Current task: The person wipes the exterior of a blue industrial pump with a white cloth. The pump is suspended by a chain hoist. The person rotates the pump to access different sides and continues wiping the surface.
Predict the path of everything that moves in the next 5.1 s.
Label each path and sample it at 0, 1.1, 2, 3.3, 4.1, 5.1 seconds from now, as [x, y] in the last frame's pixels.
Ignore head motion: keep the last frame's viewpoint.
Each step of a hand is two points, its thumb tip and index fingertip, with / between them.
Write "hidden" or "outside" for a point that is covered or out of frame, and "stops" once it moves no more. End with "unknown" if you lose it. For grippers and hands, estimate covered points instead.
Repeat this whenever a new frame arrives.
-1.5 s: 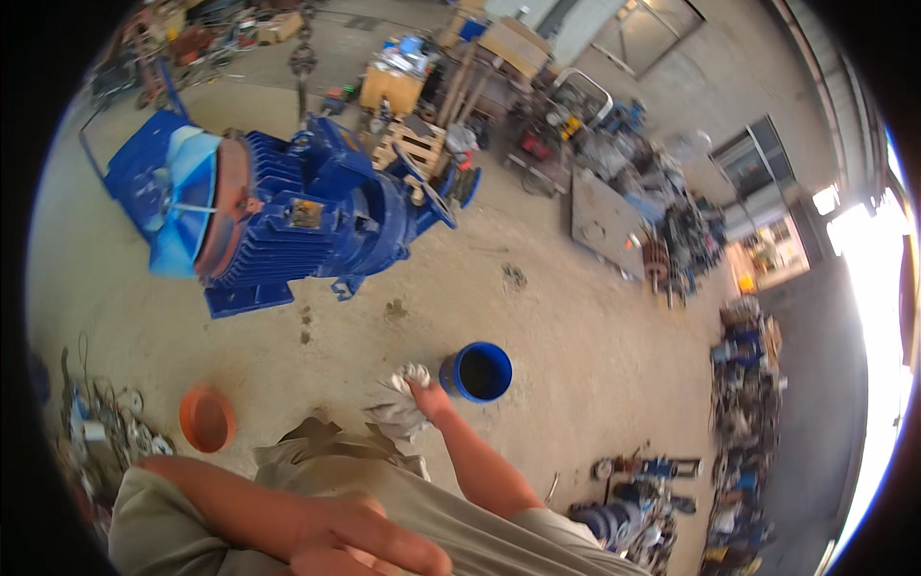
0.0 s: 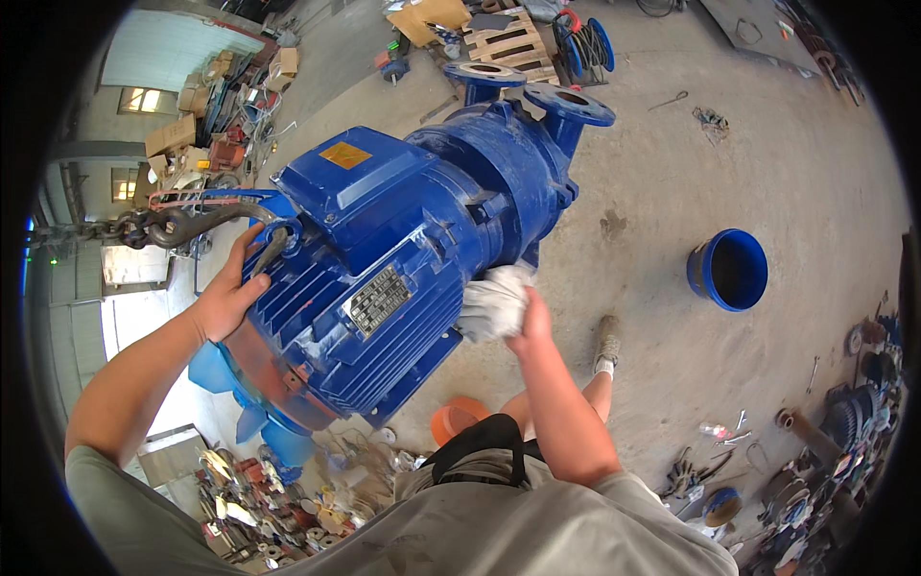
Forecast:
blue industrial pump with motor: [403, 252] [397, 252] [400, 257] [368, 211] [349, 203] [363, 189]
white cloth: [495, 302] [575, 295] [567, 316] [551, 159] [468, 180] [510, 170]
left hand: [269, 279]/[261, 224] [274, 309]/[263, 255] [273, 305]/[268, 267] [295, 326]/[278, 262] [307, 344]/[286, 273] [301, 346]/[297, 260]
right hand: [521, 284]/[504, 278] [524, 297]/[525, 280] [547, 288]/[555, 284] [536, 135]/[548, 138] [443, 160]/[469, 155] [501, 157]/[525, 144]

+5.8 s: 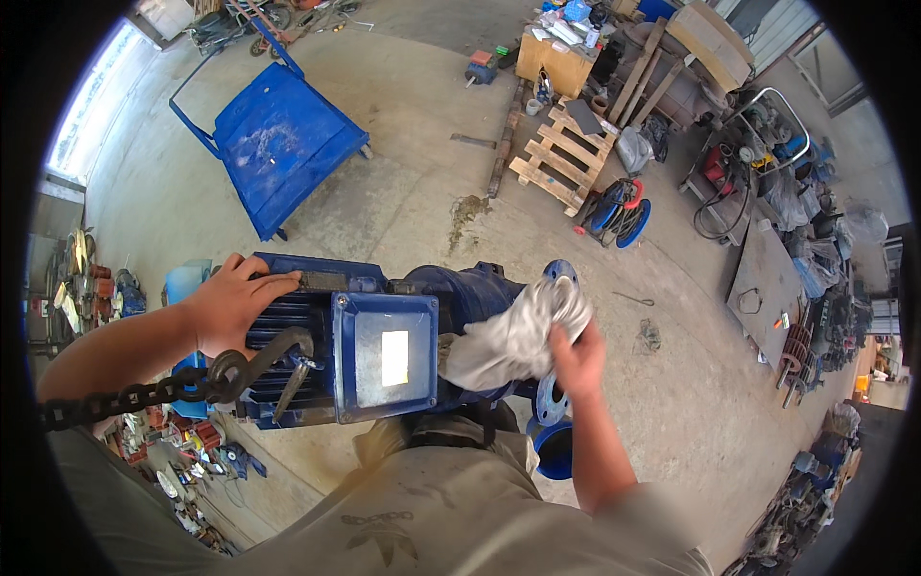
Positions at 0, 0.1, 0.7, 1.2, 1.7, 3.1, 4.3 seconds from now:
white cloth: [518, 334] [567, 298] [561, 294] [562, 280] [566, 319] [559, 372] [571, 374]
left hand: [264, 353]/[292, 284] [262, 358]/[290, 283] [255, 351]/[288, 279] [245, 350]/[286, 281] [249, 354]/[284, 283] [243, 351]/[280, 276] [251, 351]/[284, 272]
right hand: [558, 329]/[562, 310] [617, 290]/[630, 272] [545, 330]/[555, 313] [544, 287]/[556, 266] [564, 323]/[576, 321] [540, 381]/[555, 372] [557, 363]/[565, 360]

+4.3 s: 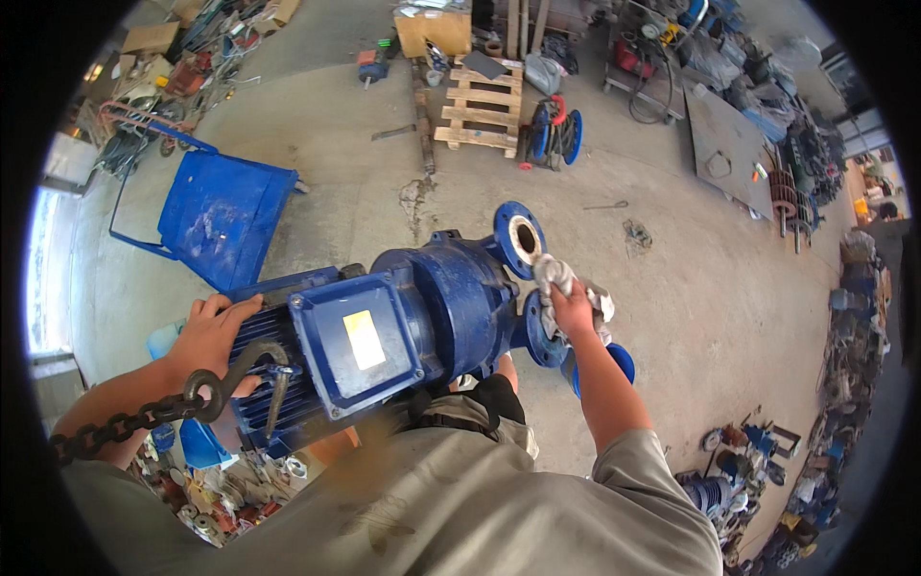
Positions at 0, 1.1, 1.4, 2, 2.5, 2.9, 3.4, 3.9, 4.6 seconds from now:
blue industrial pump with motor: [371, 334] [363, 351] [363, 356] [357, 375] [344, 370] stops
white cloth: [568, 291] [551, 333] [562, 435] [541, 482] [550, 479] [505, 484] [336, 501] [388, 519] [413, 504]
left hand: [250, 388]/[251, 303] [262, 379]/[254, 305] [266, 369]/[250, 308] [294, 356]/[258, 314] [165, 403]/[187, 370] [369, 499]/[361, 497] [318, 489]/[332, 468] [368, 528]/[380, 497] [370, 490]/[356, 463]
right hand: [550, 286]/[558, 281] [586, 310]/[590, 309] [577, 443]/[584, 439] [549, 478]/[558, 476] [574, 468]/[573, 463] [530, 476]/[520, 466] [336, 507]/[340, 487] [386, 542]/[404, 490] [438, 518]/[438, 466]

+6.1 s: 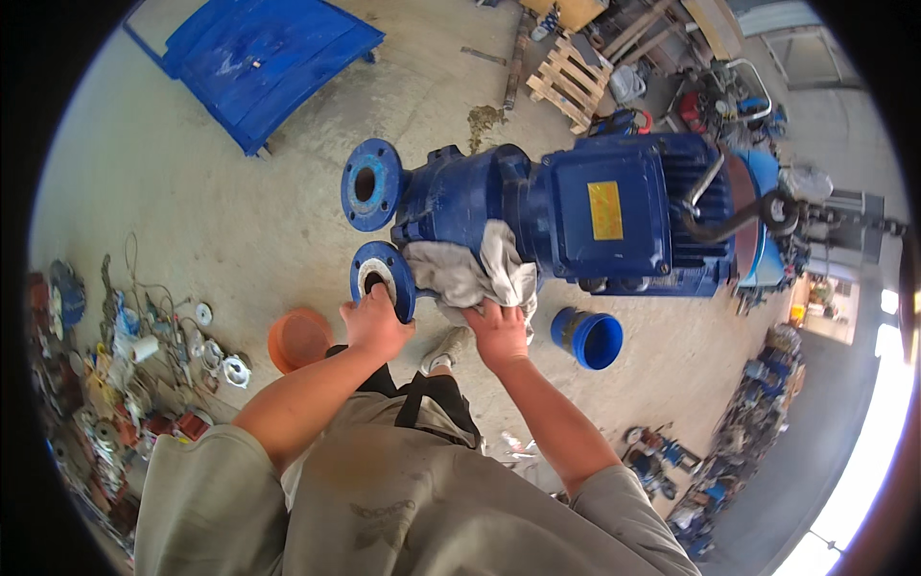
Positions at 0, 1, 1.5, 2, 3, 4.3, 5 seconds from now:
blue industrial pump with motor: [561, 219] [530, 188] [523, 187] [534, 185] [523, 190] [518, 198] [524, 192]
white cloth: [475, 274] [512, 279] [518, 277] [506, 308] [510, 284] [504, 278] [496, 271]
left hand: [410, 323]/[382, 298] [379, 312]/[353, 284] [375, 313]/[346, 287] [378, 320]/[353, 293] [383, 337]/[367, 315] [380, 328]/[363, 305] [392, 330]/[373, 319]
right hand: [482, 323]/[462, 305] [500, 296]/[519, 274] [530, 274]/[532, 262] [523, 305]/[508, 288] [497, 303]/[496, 290] [490, 284]/[510, 267] [480, 273]/[487, 271]

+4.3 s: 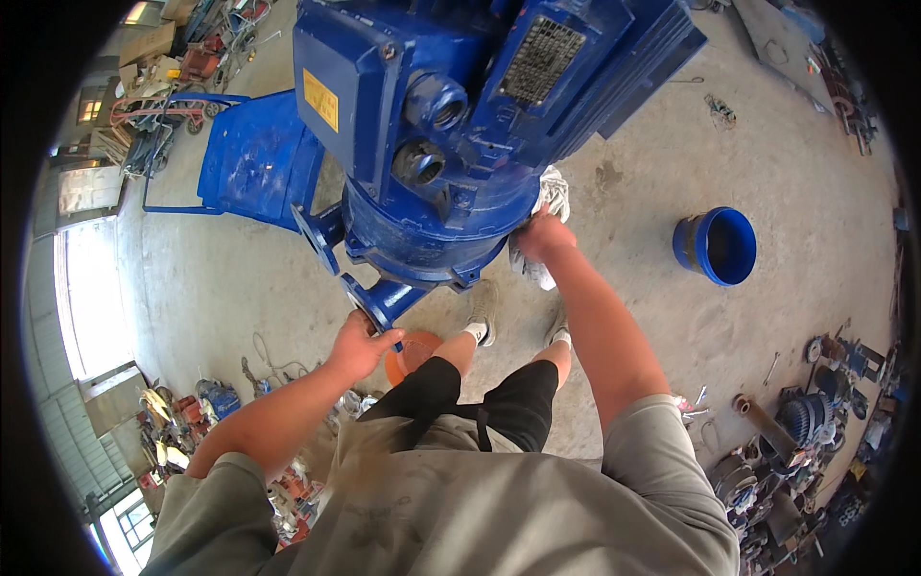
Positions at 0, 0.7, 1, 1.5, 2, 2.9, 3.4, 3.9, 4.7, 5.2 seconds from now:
blue industrial pump with motor: [453, 130] [435, 121] [430, 124] [417, 122] [423, 126] [442, 110] [475, 110] [464, 110] stops
white cloth: [544, 219] [534, 215] [542, 232] [429, 297] [508, 250] [508, 260] [515, 272] [456, 241] [480, 240] [473, 242]
left hand: [397, 330]/[382, 314] [398, 328]/[385, 324] [401, 334]/[386, 328] [394, 330]/[392, 323] [422, 340]/[408, 341] [434, 329]/[421, 321] [465, 330]/[427, 317] [496, 335]/[458, 331] [498, 333]/[462, 329] [508, 332]/[469, 328]
right hand: [526, 234]/[548, 203] [511, 227]/[529, 221] [542, 237]/[536, 239] [412, 296]/[421, 298] [513, 224]/[513, 224] [473, 248]/[496, 236] [516, 295]/[504, 258] [471, 287]/[454, 271] [507, 273]/[462, 252] [482, 286]/[447, 275]

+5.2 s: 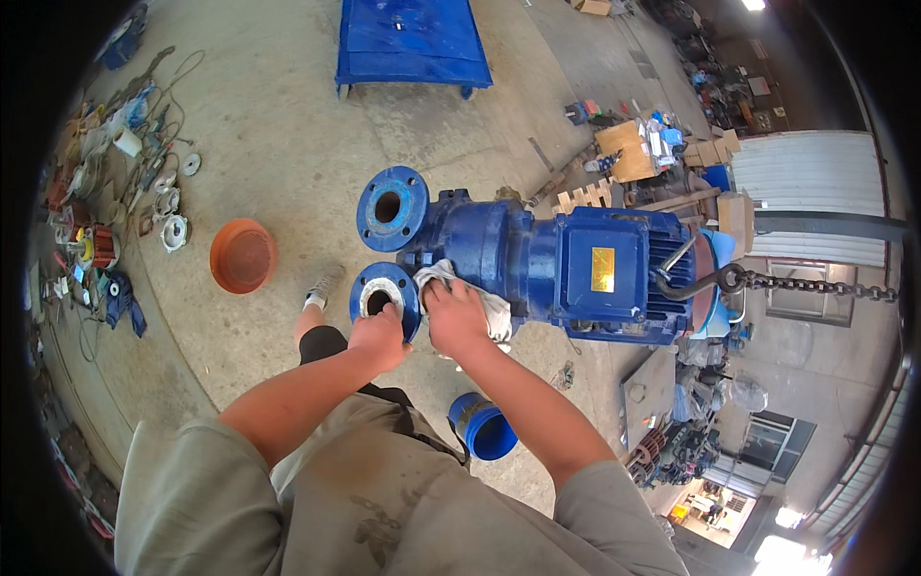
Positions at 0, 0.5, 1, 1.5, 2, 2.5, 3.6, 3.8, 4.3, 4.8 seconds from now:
blue industrial pump with motor: [554, 266] [553, 269] [553, 265] [553, 246] [535, 228] [543, 238] [563, 281] [589, 292] [603, 344] [603, 344]
white cloth: [468, 300] [456, 277] [466, 285] [485, 268] [462, 244] [459, 259] [488, 427] [471, 432] [422, 388] [465, 376]
left hand: [408, 351]/[387, 320] [419, 364]/[396, 330] [410, 366]/[395, 338] [362, 261]/[351, 220] [376, 252]/[383, 217] [374, 260]/[382, 234] [388, 351]/[391, 318] [424, 410]/[445, 349] [468, 377]/[440, 363] [482, 374]/[494, 333]
right hand: [438, 318]/[430, 289] [452, 283]/[445, 249] [445, 289]/[437, 271] [472, 276]/[491, 240] [427, 225]/[430, 201] [426, 269]/[421, 247] [532, 445]/[526, 420] [518, 454]/[505, 419] [446, 433]/[452, 406] [460, 377]/[476, 367]

